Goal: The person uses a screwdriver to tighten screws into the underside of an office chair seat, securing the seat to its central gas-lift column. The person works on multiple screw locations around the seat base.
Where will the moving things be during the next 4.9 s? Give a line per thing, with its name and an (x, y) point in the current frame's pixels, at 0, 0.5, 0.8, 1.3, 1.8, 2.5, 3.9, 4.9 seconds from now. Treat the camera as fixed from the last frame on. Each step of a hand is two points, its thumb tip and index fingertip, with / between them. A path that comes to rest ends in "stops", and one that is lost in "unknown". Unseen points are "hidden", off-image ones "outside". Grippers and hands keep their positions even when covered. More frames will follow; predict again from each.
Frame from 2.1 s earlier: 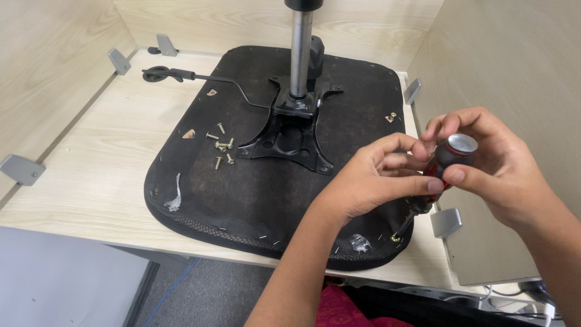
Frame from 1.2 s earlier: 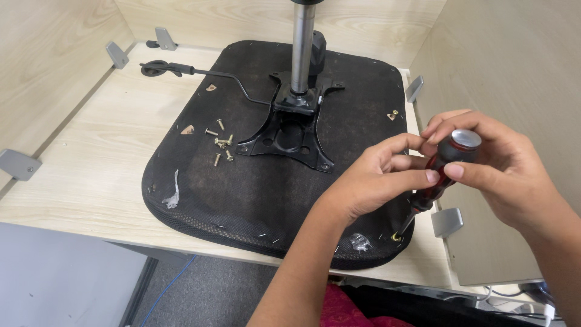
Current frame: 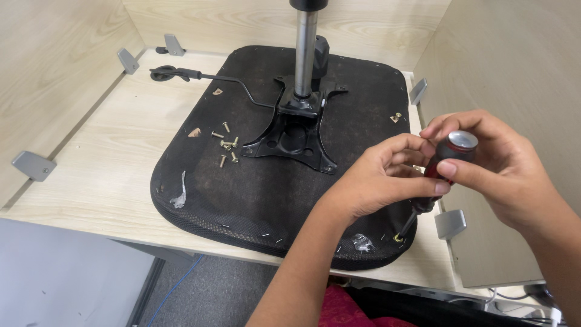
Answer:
left hand: (442, 186)/(439, 153) (434, 177)/(428, 160) (433, 175)/(436, 146) (437, 184)/(436, 153) (434, 178)/(423, 158) (443, 190)/(438, 155) (430, 172)/(431, 150) (432, 181)/(426, 148)
right hand: (445, 167)/(442, 141) (447, 159)/(447, 131) (448, 161)/(448, 135) (442, 160)/(446, 133) (444, 165)/(441, 132) (438, 164)/(442, 138) (459, 141)/(443, 116) (451, 142)/(439, 122)

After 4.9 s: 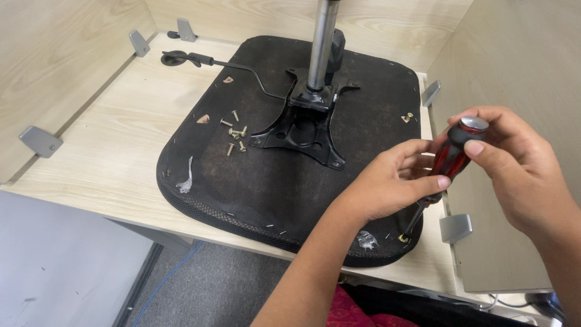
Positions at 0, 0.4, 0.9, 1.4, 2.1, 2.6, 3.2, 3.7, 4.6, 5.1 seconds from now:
red and black screwdriver: (445, 168) (448, 171) (441, 169) (455, 149) (446, 148) (446, 148) (447, 147) (450, 144) (443, 161) (428, 175)
brass screw: (403, 238) (402, 239) (403, 239) (403, 238) hidden hidden hidden (376, 195) (314, 164) (314, 164)
left hand: (445, 182)/(439, 149) (457, 192)/(447, 160) (452, 193)/(441, 163) (414, 219)/(405, 199) (402, 250)/(403, 239) (403, 245)/(396, 239) (408, 244)/(408, 240) (386, 202)/(374, 200) (318, 173)/(302, 145) (318, 173)/(298, 144)
right hand: (469, 144)/(457, 123) (452, 161)/(456, 126) (443, 166)/(450, 119) (469, 139)/(476, 107) (452, 141)/(460, 109) (455, 138)/(463, 109) (458, 137)/(463, 111) (459, 134)/(473, 106) (456, 124)/(440, 139) (438, 141)/(415, 155)

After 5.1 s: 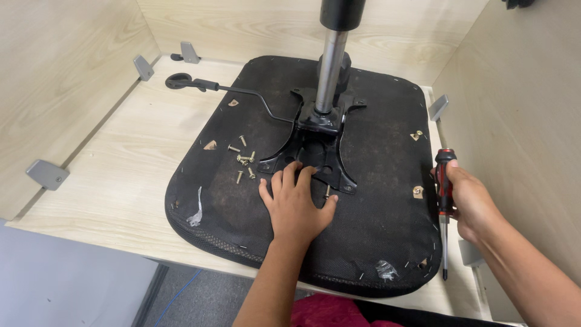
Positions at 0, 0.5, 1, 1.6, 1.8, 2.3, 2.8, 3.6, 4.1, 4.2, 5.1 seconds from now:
red and black screwdriver: (445, 196) (445, 193) (455, 176) (475, 131) (480, 128) (474, 136) (475, 134) (469, 136) (475, 139) (471, 139) (470, 143)
black office chair seat with column: (307, 172) (307, 164) (321, 164) (325, 169) stops
brass screw: (418, 192) (418, 192) (418, 192) (418, 192) (418, 192) (421, 193) (420, 191) (427, 190) (431, 190) (430, 189) (440, 188)
left hand: (332, 200)/(310, 171) (327, 192)/(308, 164) (344, 192)/(336, 169) (414, 205)/(414, 192) (415, 203)/(416, 190) (418, 197)/(417, 192) (418, 195)/(414, 191) (423, 194)/(416, 190) (413, 193)/(417, 189) (411, 191)/(417, 189) (483, 151)/(475, 131)
right hand: (453, 162)/(430, 175) (455, 161)/(428, 172) (454, 147)/(437, 159) (473, 118)/(476, 106) (484, 111)/(485, 100) (474, 121)/(475, 108) (481, 117)/(481, 106) (473, 125)/(470, 111) (467, 133)/(485, 97) (460, 137)/(478, 96) (469, 132)/(475, 106)

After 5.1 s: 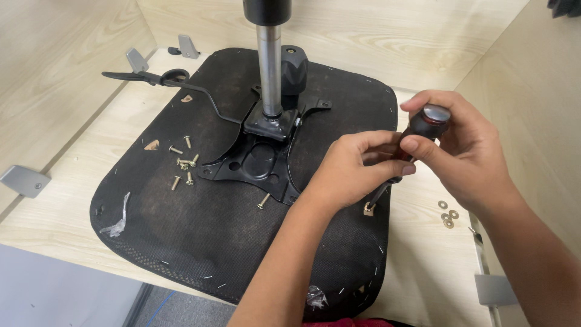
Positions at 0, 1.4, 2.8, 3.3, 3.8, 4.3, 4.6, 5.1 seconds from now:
left hand: (415, 167)/(415, 142) (414, 171)/(399, 143) (419, 161)/(415, 128) (422, 171)/(402, 147) (413, 166)/(404, 144) (402, 157)/(404, 133) (409, 165)/(402, 143) (409, 158)/(398, 131)
right hand: (403, 143)/(409, 113) (406, 142)/(410, 102) (405, 145)/(425, 104) (407, 141)/(407, 111) (413, 143)/(407, 112) (414, 137)/(408, 103) (407, 135)/(403, 105) (425, 132)/(417, 102)

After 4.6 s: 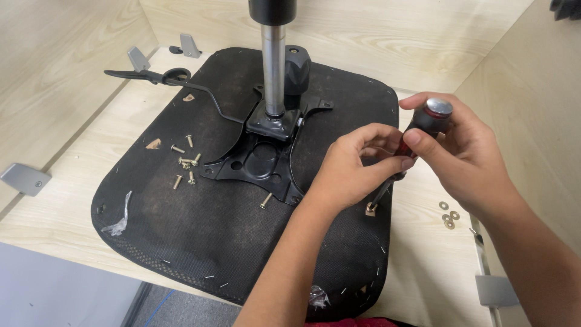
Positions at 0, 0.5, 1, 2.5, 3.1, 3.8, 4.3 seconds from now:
left hand: (410, 165)/(403, 143) (410, 159)/(398, 132) (414, 155)/(408, 118) (405, 162)/(410, 130) (413, 155)/(414, 122) (408, 152)/(412, 121) (412, 164)/(406, 132)
right hand: (408, 135)/(404, 105) (426, 132)/(418, 103) (410, 140)/(414, 103) (419, 135)/(429, 100) (417, 132)/(424, 98) (416, 130)/(424, 90) (412, 131)/(425, 91)

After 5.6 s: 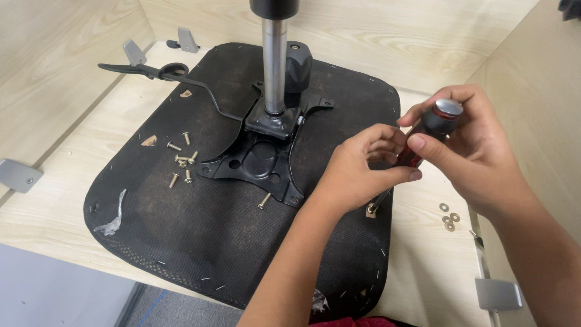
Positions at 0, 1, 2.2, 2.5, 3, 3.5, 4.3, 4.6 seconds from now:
left hand: (420, 175)/(408, 145) (414, 167)/(415, 145) (421, 175)/(407, 149) (418, 165)/(417, 152) (417, 171)/(407, 147) (418, 167)/(415, 144) (416, 174)/(408, 151) (415, 159)/(414, 138)
right hand: (417, 141)/(429, 105) (423, 145)/(415, 106) (414, 140)/(413, 109) (417, 144)/(414, 102) (415, 140)/(416, 104) (415, 136)/(416, 105) (421, 135)/(420, 108) (422, 135)/(433, 96)

